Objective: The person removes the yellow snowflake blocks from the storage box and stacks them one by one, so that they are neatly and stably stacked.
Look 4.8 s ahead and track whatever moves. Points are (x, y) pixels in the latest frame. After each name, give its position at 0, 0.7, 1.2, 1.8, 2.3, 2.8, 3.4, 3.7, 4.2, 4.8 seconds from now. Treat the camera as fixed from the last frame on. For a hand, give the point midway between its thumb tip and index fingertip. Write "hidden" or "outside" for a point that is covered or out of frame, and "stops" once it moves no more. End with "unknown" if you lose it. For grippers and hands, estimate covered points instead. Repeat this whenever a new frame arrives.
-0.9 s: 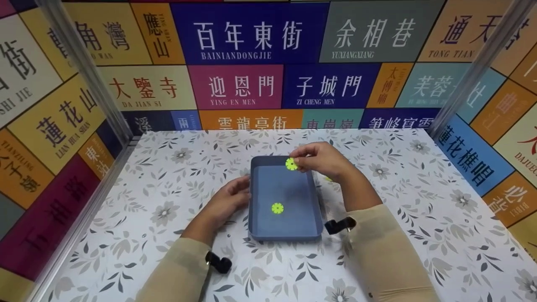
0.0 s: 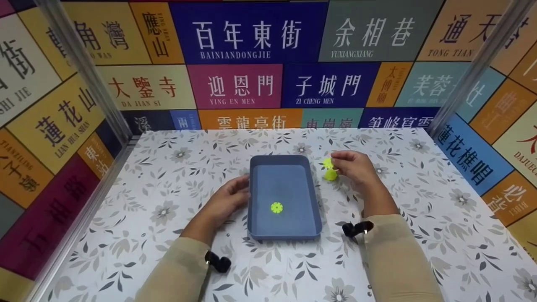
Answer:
yellow snowflake block: (277, 207) (277, 207) (277, 207) (277, 207) (277, 207) (277, 207) (277, 207) (273, 203) (273, 198) (288, 161)
right hand: (336, 154) (341, 161) (341, 160) (312, 159) (281, 172) (278, 189) (280, 200) (279, 198) (281, 192) (295, 155)

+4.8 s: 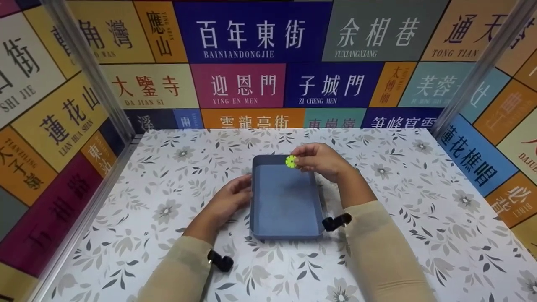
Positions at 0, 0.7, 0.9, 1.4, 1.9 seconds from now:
yellow snowflake block: (291, 161) (326, 159) (330, 161) (335, 170) (335, 172)
right hand: (298, 155) (334, 152) (338, 154) (345, 160) (345, 162)

